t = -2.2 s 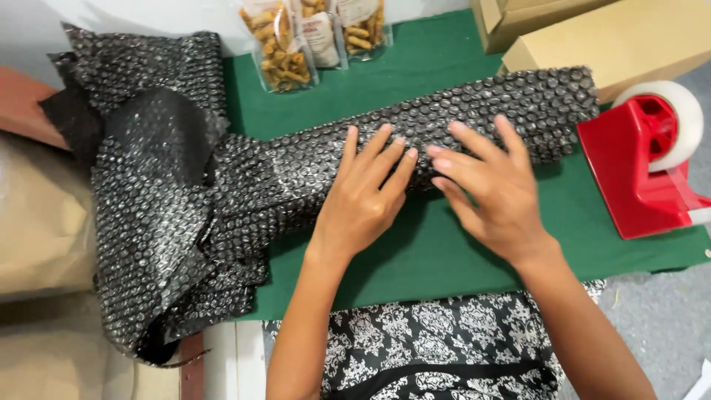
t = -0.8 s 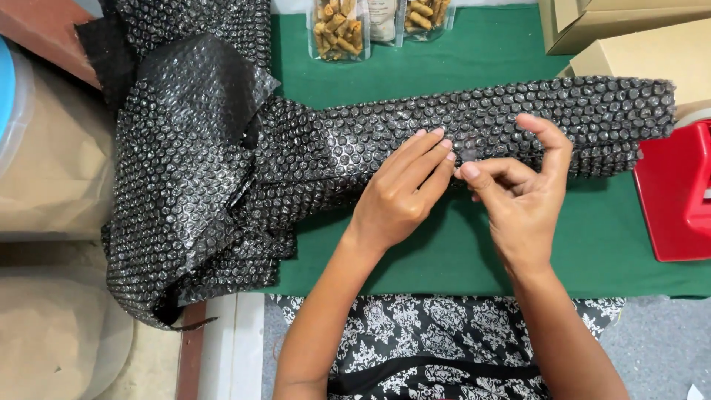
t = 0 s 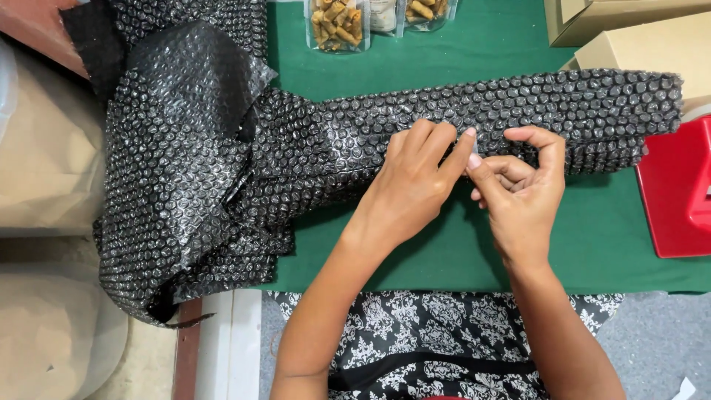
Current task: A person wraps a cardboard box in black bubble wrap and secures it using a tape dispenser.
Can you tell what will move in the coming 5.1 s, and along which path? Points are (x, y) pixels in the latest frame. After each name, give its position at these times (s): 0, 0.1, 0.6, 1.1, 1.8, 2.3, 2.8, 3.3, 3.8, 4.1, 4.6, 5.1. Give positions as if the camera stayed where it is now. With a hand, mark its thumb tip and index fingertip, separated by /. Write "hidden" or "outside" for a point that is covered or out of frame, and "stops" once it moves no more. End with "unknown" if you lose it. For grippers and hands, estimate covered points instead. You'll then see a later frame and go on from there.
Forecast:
box wrapped in black bubble wrap: (458, 133) (458, 133) (460, 134) (462, 133) (466, 131) (472, 127) (472, 129) (479, 131) (469, 132) (476, 136) (486, 137) (484, 138)
left hand: (457, 163)/(471, 132) (453, 163)/(469, 132) (449, 166)/(468, 131) (444, 165)/(470, 130) (473, 157)/(471, 127) (478, 153)/(474, 126) (474, 153)/(479, 129) (565, 150)/(566, 136) (567, 145)/(575, 132) (571, 145)/(580, 135) (573, 142)/(579, 139) (569, 146)/(576, 139)
right hand: (472, 158)/(512, 141) (470, 158)/(512, 142) (470, 168)/(509, 153) (470, 174)/(513, 143) (481, 166)/(528, 133) (525, 147)/(523, 112) (558, 147)/(560, 128) (585, 150)/(555, 141) (584, 150)/(588, 157) (615, 157)/(624, 163) outside outside

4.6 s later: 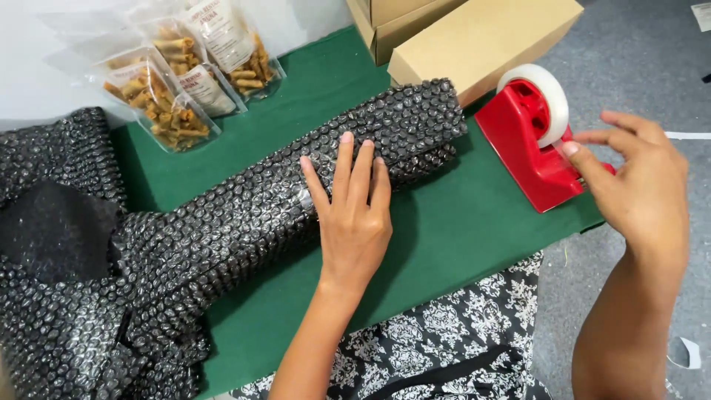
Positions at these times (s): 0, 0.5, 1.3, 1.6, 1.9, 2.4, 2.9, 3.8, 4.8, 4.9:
box wrapped in black bubble wrap: (298, 200) (300, 200) (300, 199) (299, 199) (299, 199) (300, 199) (289, 202) (285, 199) stops
piece of clear tape: hidden hidden hidden hidden (607, 190) (595, 189) (471, 196) (374, 161) (381, 179) (380, 179)
left hand: (373, 174)/(382, 167) (374, 177)/(381, 167) (373, 177)/(379, 168) (371, 177)/(380, 169) (372, 177)/(380, 169) (371, 179)/(379, 169) (363, 186)/(372, 173) (358, 186)/(357, 167) (363, 187)/(362, 170) (362, 187)/(361, 171)
right hand: (570, 147)/(573, 139) (577, 156)/(571, 162) (621, 177)/(620, 190) (640, 182)/(638, 195) (609, 203)/(617, 213) (605, 198)/(601, 191) (473, 195)/(474, 188) (383, 178)/(377, 175) (386, 180)/(384, 183) (384, 181)/(385, 184)

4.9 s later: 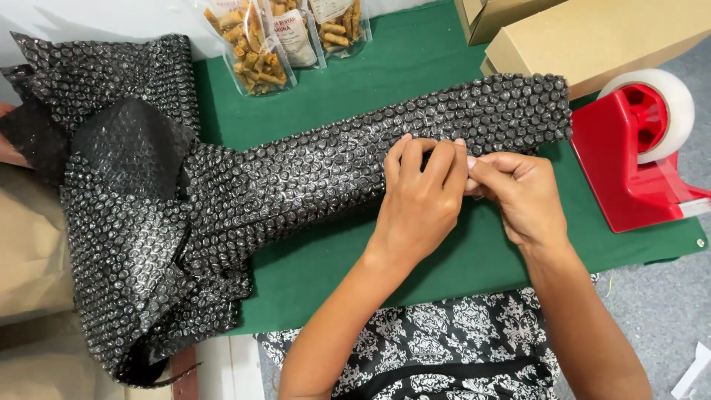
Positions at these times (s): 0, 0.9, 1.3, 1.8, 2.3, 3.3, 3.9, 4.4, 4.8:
box wrapped in black bubble wrap: (369, 162) (372, 160) (371, 159) (373, 158) (360, 155) (328, 154) (347, 145) (369, 135) (373, 137)
piece of clear tape: (467, 159) (465, 164) (465, 164) hidden hidden (454, 104) stops
left hand: (458, 161)/(458, 145) (459, 162)/(456, 145) (448, 149)/(454, 143) (389, 200)/(367, 153) (286, 217)/(262, 192) (273, 223)/(269, 217) (293, 213)/(284, 202) (302, 204)/(298, 194) (300, 207)/(300, 197)
right hand: (466, 163)/(465, 167) (460, 180)/(455, 187) (469, 179)/(470, 178) (423, 177)/(417, 135) (417, 163)/(395, 137) (303, 221)/(280, 208) (463, 191)/(464, 179) (687, 170)/(691, 162) (679, 178)/(672, 180)

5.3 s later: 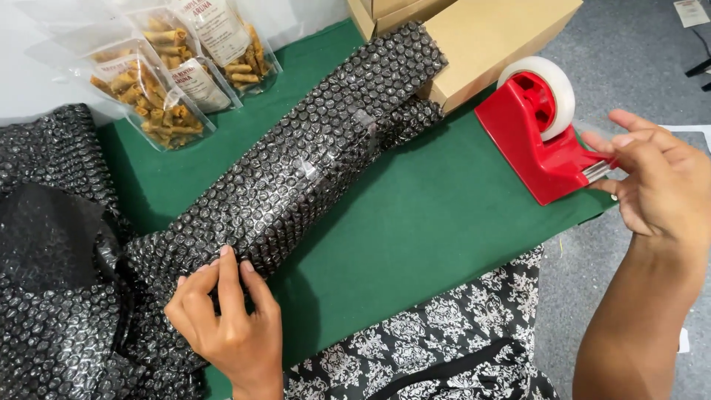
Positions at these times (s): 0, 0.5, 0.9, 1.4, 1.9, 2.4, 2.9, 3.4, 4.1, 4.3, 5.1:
box wrapped in black bubble wrap: (291, 172) (292, 171) (292, 173) (290, 175) (280, 183) (249, 207) (224, 213) (215, 219) (239, 209) (240, 211) (255, 197)
red tape dispenser: (535, 133) (535, 133) (535, 133) (537, 135) (508, 155) (518, 148) stops
piece of clear tape: hidden (615, 179) (598, 182) (628, 189) (588, 211) (352, 263) (208, 262) (189, 270) (203, 277) (205, 280) (218, 271)
left hand: (237, 260)/(228, 252) (239, 264)/(228, 250) (238, 261)/(229, 253) (235, 260)/(228, 254) (231, 267)/(224, 258) (208, 289)/(196, 287) (205, 287)/(189, 286) (194, 291)/(170, 268) (211, 287)/(197, 262) (212, 289)/(198, 265) (225, 278)/(190, 262)
right hand: (619, 138)/(617, 152) (620, 183)/(627, 195) (597, 189)/(603, 189) (553, 187)/(635, 188) (536, 210)/(595, 204) (358, 251)/(380, 180) (234, 259)/(264, 243) (229, 257)/(261, 246) (221, 275)/(236, 240) (225, 279)/(235, 240) (264, 268)/(263, 215)

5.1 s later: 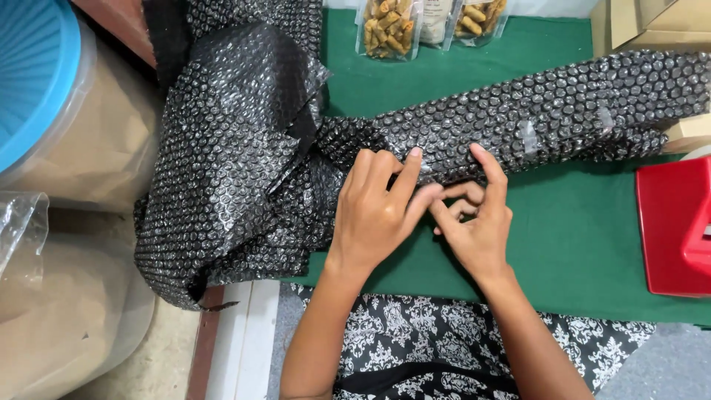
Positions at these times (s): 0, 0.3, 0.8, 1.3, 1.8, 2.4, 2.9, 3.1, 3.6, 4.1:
box wrapped in black bubble wrap: (500, 126) (508, 126) (522, 128) (521, 128) (519, 144) (516, 168) (505, 158) (496, 156) (511, 153) (503, 134)
piece of clear tape: (428, 172) (479, 50) (479, 50) (479, 50) (479, 50) (479, 50) (479, 50) (479, 50) (479, 50) hidden
left hand: (432, 181)/(417, 151) (428, 176)/(426, 149) (413, 175)/(461, 143) (409, 155)/(460, 130) (402, 91)/(468, 63) (502, 252)/(476, 194) (555, 327)/(532, 278) (502, 302)/(493, 286) (533, 345)/(529, 295) (483, 240)/(455, 192)
right hand: (434, 195)/(478, 148) (459, 191)/(513, 143) (562, 182)/(572, 173) (563, 176)/(588, 71) (563, 252)/(590, 152) (605, 227)/(587, 188) (554, 246)/(570, 193) (550, 253)/(560, 253) (576, 264)/(584, 255) (539, 245)/(573, 197)

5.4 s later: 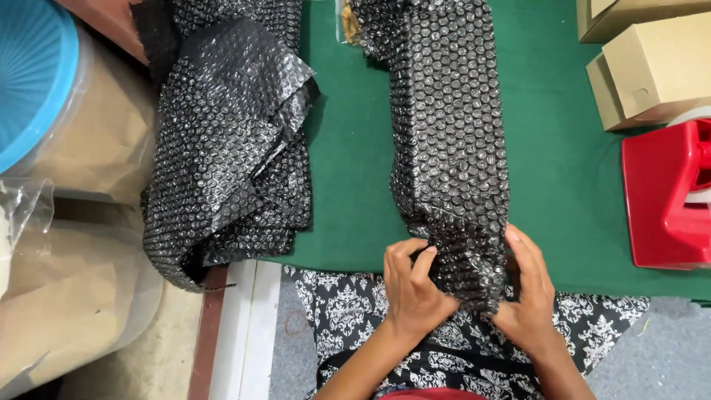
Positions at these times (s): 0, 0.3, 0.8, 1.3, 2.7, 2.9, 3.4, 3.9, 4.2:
left hand: (449, 274)/(428, 254) (473, 243)/(449, 205) (456, 257)/(433, 238) (433, 273)/(434, 265) (404, 295)/(395, 261) (441, 309)/(396, 261) (436, 307)/(402, 258) (426, 272)/(434, 254) (428, 259)/(428, 223)
right hand: (475, 280)/(511, 236) (486, 234)/(513, 199) (544, 260)/(525, 218) (514, 253)/(478, 242) (497, 243)/(491, 221) (490, 303)/(528, 215) (515, 253)/(537, 245) (498, 256)/(500, 253) (479, 245)/(491, 248)

